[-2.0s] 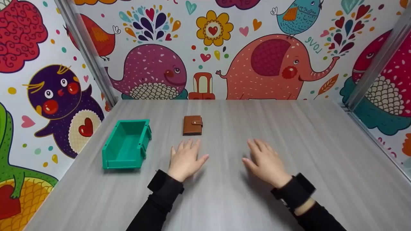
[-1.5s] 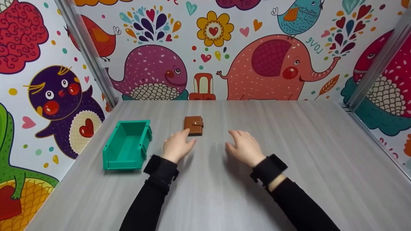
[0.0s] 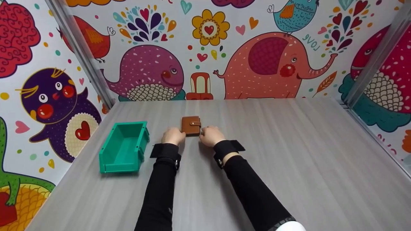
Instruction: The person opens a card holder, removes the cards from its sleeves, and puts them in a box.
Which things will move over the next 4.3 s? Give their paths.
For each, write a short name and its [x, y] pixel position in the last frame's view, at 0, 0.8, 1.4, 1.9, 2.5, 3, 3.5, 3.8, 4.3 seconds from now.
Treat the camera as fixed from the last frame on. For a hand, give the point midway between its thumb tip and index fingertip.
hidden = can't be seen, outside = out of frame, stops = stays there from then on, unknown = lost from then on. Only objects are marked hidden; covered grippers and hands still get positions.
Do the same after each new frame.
brown leather card holder: [191, 126] [190, 127] [192, 131] [202, 124] [223, 136] [231, 151] [231, 159] stops
left hand: [182, 139] [183, 138] [184, 138] [194, 135] [214, 147] [222, 162] [223, 173] stops
right hand: [202, 138] [200, 137] [201, 138] [211, 133] [234, 147] [242, 162] [243, 170] stops

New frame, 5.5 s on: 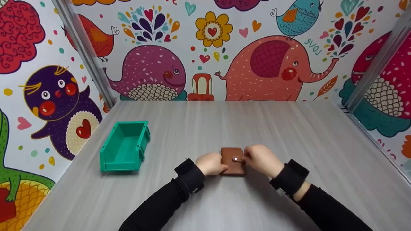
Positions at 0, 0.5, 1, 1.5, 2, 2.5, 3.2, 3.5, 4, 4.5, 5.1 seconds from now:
right hand: [244, 161] [236, 160] [235, 162] [236, 160] [238, 161] [238, 161] [238, 160] [238, 160] [241, 158] [248, 156] [254, 159]

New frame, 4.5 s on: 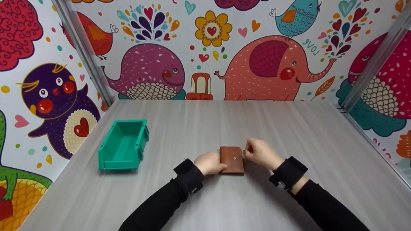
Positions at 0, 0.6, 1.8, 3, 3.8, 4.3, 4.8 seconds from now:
brown leather card holder: [231, 160] [232, 161] [231, 161] [236, 160] [234, 152] [233, 150] [231, 150]
left hand: [222, 170] [222, 170] [222, 170] [234, 166] [241, 174] [240, 171] [239, 167]
right hand: [247, 155] [252, 158] [255, 162] stops

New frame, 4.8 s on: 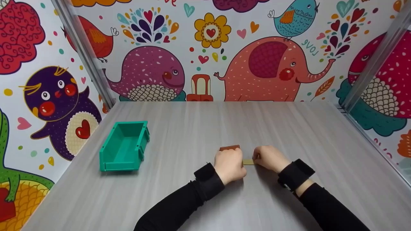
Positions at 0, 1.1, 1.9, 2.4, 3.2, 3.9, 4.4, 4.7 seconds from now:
brown leather card holder: [231, 150] [233, 161] [230, 161] [227, 161] [223, 161] stops
left hand: [239, 168] [226, 162] [216, 161] [210, 162] [201, 167] [197, 170] stops

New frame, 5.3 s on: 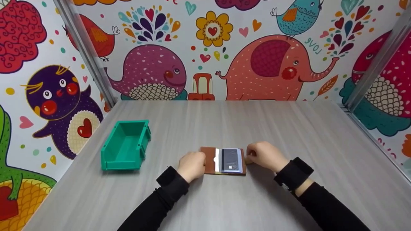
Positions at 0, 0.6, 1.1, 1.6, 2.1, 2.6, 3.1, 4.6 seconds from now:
left hand: [202, 170] [202, 170] [202, 170] [202, 170] [203, 168] [211, 164] [217, 163] [221, 168]
right hand: [248, 160] [242, 159] [241, 161] [240, 162] stops

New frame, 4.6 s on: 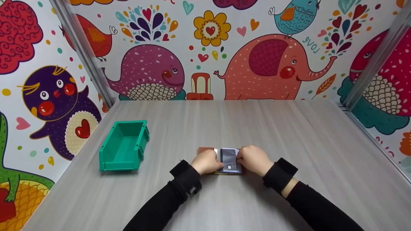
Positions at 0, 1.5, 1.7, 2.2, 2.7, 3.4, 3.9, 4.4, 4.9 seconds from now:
black chip card: [228, 159] [219, 158] [217, 158] [214, 156] [209, 152] [195, 137] [181, 129] [167, 125] [152, 121]
left hand: [219, 168] [208, 168] [206, 166] [201, 163] [194, 158] [182, 144] [169, 137] [155, 133] [139, 132]

